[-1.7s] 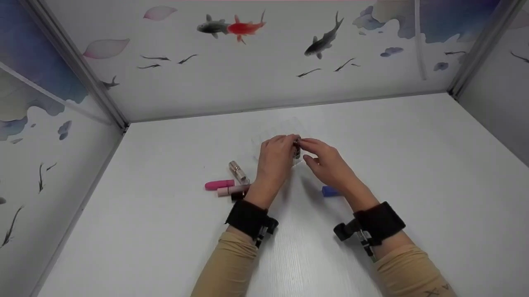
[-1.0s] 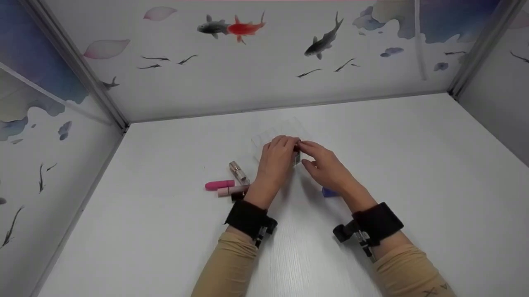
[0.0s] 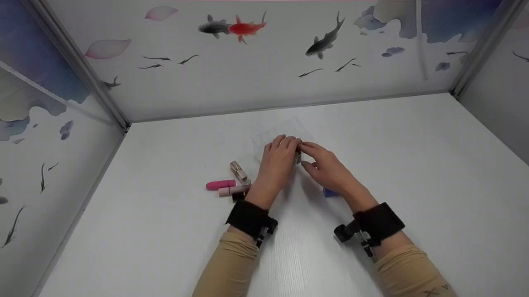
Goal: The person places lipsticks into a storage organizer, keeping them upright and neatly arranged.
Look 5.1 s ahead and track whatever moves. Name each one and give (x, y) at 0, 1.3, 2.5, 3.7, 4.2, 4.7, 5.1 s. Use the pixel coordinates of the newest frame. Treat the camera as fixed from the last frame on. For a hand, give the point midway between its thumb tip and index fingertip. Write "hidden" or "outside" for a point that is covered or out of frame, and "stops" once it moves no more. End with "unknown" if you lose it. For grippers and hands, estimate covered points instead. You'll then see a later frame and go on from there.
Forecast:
blue and pink gradient lipstick: (331, 193) (331, 193) (339, 191) (322, 147) (310, 140) stops
left hand: (301, 148) (302, 143) (328, 187) (323, 148) (315, 136) (312, 139) (310, 137)
right hand: (304, 154) (315, 154) (348, 190) (327, 146) (322, 140) (318, 143) (317, 144)

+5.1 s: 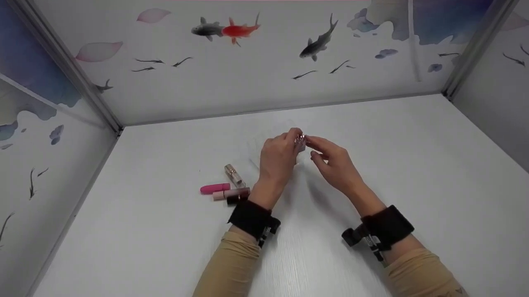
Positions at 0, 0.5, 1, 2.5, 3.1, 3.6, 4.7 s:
left hand: (304, 140) (303, 139) (303, 140) (304, 147) (304, 147) (302, 150) (253, 193)
right hand: (312, 146) (310, 146) (309, 149) (307, 153) (307, 154) (309, 154) (274, 186)

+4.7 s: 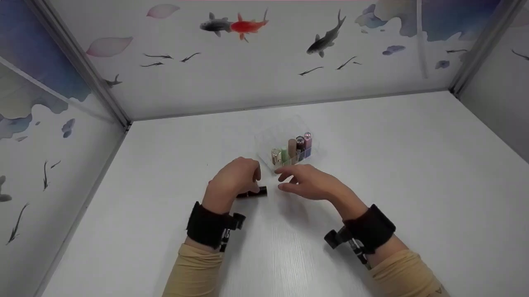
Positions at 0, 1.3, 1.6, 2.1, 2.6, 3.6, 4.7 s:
black lipstick with gold band: (252, 192) (257, 196) (258, 196) (269, 184) (280, 160) (311, 127) (323, 124)
left hand: (261, 186) (254, 200) (256, 202) (267, 188) (281, 164) (313, 126) (321, 124)
right hand: (281, 180) (272, 194) (274, 193) (278, 183) (292, 160) (308, 136) (327, 119)

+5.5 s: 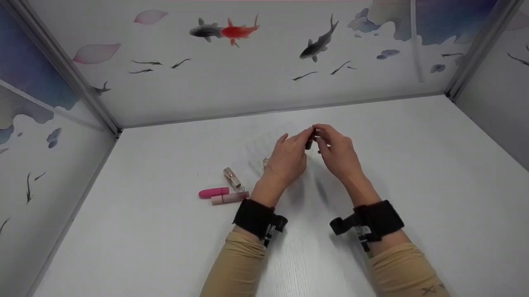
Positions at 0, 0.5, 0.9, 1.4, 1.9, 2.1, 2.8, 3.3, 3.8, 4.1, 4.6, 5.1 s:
left hand: (310, 139) (310, 141) (309, 144) (309, 147) (309, 148) (310, 149) (311, 148) (311, 148) (311, 150) (308, 149) (289, 153) (242, 178)
right hand: (318, 134) (317, 136) (314, 139) (312, 142) stops

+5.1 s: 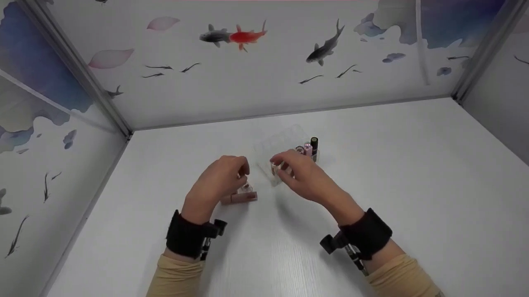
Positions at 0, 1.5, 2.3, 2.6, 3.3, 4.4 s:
nude pink lip gloss tube: (240, 198) (255, 193) (275, 159) (280, 148) (273, 142) (271, 150)
left hand: (250, 178) (256, 199) (276, 147) (287, 138) (280, 136) (275, 140)
right hand: (278, 168) (260, 196) (278, 164) (283, 152) (282, 144) (281, 150)

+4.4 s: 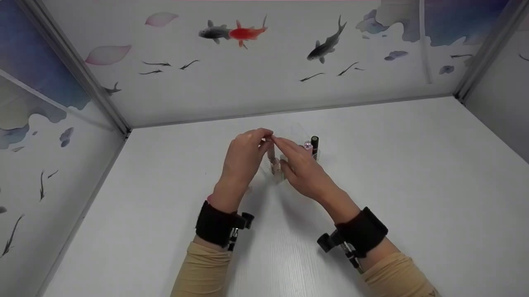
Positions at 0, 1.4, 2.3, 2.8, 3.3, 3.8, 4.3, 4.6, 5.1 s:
hot pink lipstick: hidden (211, 199) (211, 199) (234, 192) (223, 194) (223, 194) (222, 196) (224, 196) (229, 173)
left hand: (275, 139) (276, 153) (274, 152) (261, 149) (244, 160) (226, 185) (224, 197) (225, 199) (233, 174)
right hand: (281, 150) (279, 164) (279, 164) (275, 160) (259, 175) (249, 188) (238, 197) (239, 197) (243, 178)

